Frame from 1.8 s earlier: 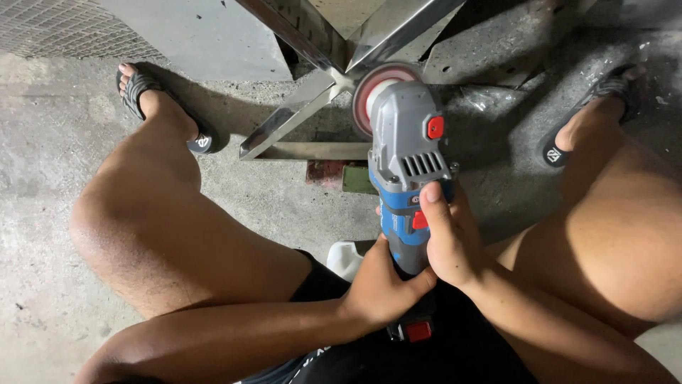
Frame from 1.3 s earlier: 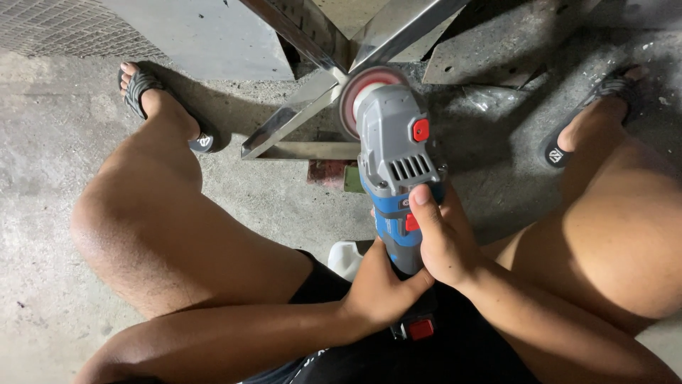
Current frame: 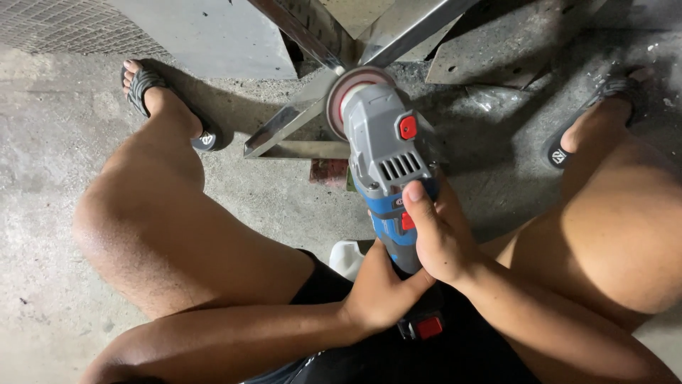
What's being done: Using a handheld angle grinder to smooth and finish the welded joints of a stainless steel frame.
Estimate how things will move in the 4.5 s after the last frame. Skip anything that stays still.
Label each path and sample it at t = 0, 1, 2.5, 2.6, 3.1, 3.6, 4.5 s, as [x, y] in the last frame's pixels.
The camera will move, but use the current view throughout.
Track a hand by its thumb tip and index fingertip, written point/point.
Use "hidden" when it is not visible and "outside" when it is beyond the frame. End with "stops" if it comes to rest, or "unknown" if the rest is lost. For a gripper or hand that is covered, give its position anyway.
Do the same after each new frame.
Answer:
blue and gray cordless angle grinder: [394, 196] [408, 192] [478, 176] [483, 183] [516, 222] [429, 194] [412, 194]
left hand: [433, 272]/[421, 237] [439, 270]/[424, 226] [453, 280]/[423, 225] [456, 288]/[431, 231] [462, 326]/[431, 258] [435, 277]/[418, 234] [408, 259]/[407, 230]
right hand: [412, 191]/[392, 160] [428, 186]/[399, 159] [478, 197]/[485, 144] [482, 202]/[487, 151] [636, 244]/[507, 180] [483, 164]/[425, 151] [441, 186]/[412, 139]

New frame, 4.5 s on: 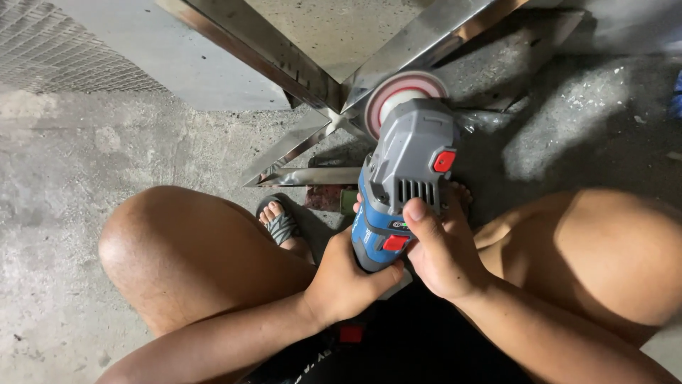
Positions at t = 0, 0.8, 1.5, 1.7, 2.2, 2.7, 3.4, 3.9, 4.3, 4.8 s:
blue and gray cordless angle grinder: [392, 213] [399, 207] [387, 209] [394, 207] [406, 203] [400, 209] [412, 204] stops
left hand: [393, 272]/[392, 245] [411, 264]/[398, 240] [409, 268]/[395, 248] [416, 265]/[399, 243] [406, 266]/[405, 225] [402, 268]/[402, 230] [408, 271]/[407, 225] [410, 272]/[407, 227] [413, 272]/[408, 222] [411, 273]/[409, 221]
right hand: [412, 209]/[388, 166] [430, 190]/[400, 151] [412, 198]/[379, 165] [423, 194]/[387, 156] [454, 189]/[398, 157] [439, 195]/[394, 158] [463, 191]/[400, 163] [463, 191]/[400, 165] [469, 189]/[402, 161] [461, 188]/[398, 165]

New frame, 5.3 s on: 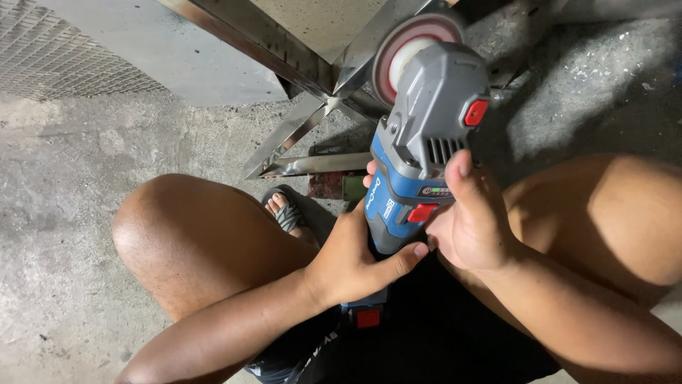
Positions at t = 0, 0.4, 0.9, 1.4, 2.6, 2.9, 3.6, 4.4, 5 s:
blue and gray cordless angle grinder: [410, 181] [407, 182] [415, 175] [405, 180] [391, 181] [385, 184] stops
left hand: [415, 255]/[410, 204] [417, 256]/[406, 209] [422, 254]/[410, 194] [415, 257]/[407, 204] [418, 249]/[393, 230] [416, 247]/[392, 230] [407, 250]/[388, 227] [402, 246]/[383, 231] [402, 249]/[379, 234]
right hand: [464, 162]/[399, 134] [454, 161]/[394, 139] [478, 150]/[403, 132] [454, 159]/[394, 132] [421, 159]/[375, 136] [416, 162]/[368, 144] [426, 160]/[374, 134] [410, 160]/[362, 143] [423, 158]/[366, 147]

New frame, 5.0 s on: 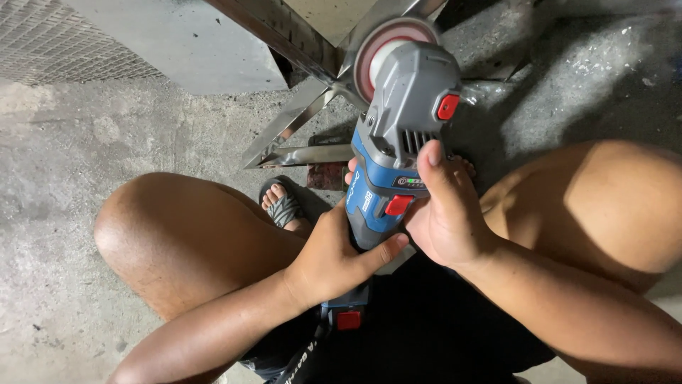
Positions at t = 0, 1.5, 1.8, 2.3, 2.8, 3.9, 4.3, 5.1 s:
blue and gray cordless angle grinder: [390, 173] [393, 170] [386, 179] [385, 176] [390, 175] [389, 175] [396, 171] [408, 170]
left hand: [409, 244]/[384, 229] [413, 243]/[388, 224] [409, 249]/[386, 230] [406, 249]/[386, 232] [413, 243]/[389, 226] [410, 245]/[385, 229] [413, 243]/[389, 226] [410, 244]/[405, 209]
right hand: [434, 148]/[372, 138] [444, 145]/[377, 128] [426, 158]/[370, 139] [422, 154]/[365, 141] [432, 150]/[374, 139] [429, 149]/[370, 136] [444, 143]/[380, 132] [462, 143]/[393, 133]

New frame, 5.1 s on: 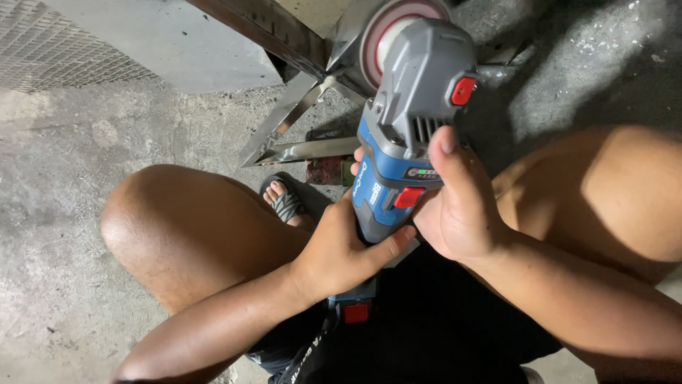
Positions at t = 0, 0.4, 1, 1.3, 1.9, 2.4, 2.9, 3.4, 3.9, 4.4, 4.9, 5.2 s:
blue and gray cordless angle grinder: [397, 164] [396, 165] [410, 158] [403, 165] [405, 160] [398, 163] [403, 158] [392, 168] [384, 172] [392, 166] [403, 161] [398, 165]
left hand: [404, 239]/[398, 204] [402, 239]/[391, 206] [413, 238]/[402, 198] [409, 243]/[398, 212] [410, 240]/[399, 202] [407, 242]/[398, 209] [407, 239]/[398, 193] [401, 243]/[393, 212] [409, 241]/[390, 228] [413, 238]/[389, 221] [410, 240]/[399, 198] [407, 243]/[398, 206]
right hand: [445, 134]/[379, 127] [442, 136]/[378, 124] [470, 130]/[396, 108] [454, 138]/[390, 120] [460, 130]/[389, 114] [449, 134]/[381, 121] [461, 129]/[387, 116] [431, 142]/[374, 128] [403, 144]/[373, 132] [433, 141]/[375, 132] [458, 133]/[387, 121] [450, 136]/[382, 125]

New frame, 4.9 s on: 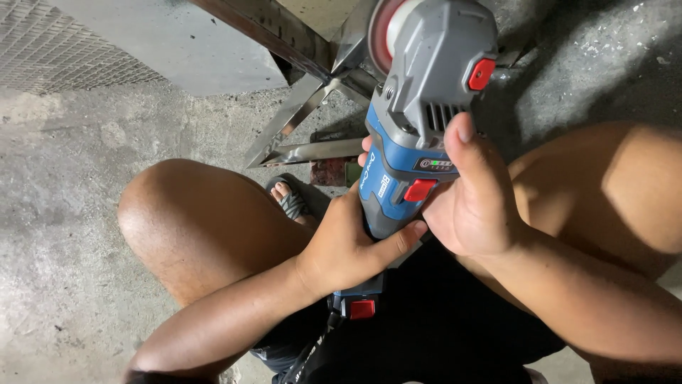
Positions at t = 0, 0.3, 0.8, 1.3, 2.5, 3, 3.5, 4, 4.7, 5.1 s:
blue and gray cordless angle grinder: [407, 155] [403, 159] [410, 154] [406, 159] [412, 157] [405, 160] [385, 165] [381, 167] [398, 157] [394, 164]
left hand: [414, 234]/[403, 193] [410, 237]/[402, 201] [415, 233]/[404, 194] [417, 238]/[409, 207] [420, 238]/[409, 206] [410, 240]/[397, 207] [396, 242]/[387, 215] [394, 245]/[387, 216] [408, 236]/[397, 205] [404, 240]/[392, 210]
right hand: [462, 125]/[392, 115] [454, 129]/[387, 120] [468, 120]/[396, 107] [458, 130]/[393, 111] [469, 123]/[397, 117] [453, 127]/[394, 119] [422, 135]/[365, 133] [411, 138]/[357, 137] [449, 126]/[382, 115] [426, 140]/[379, 126]

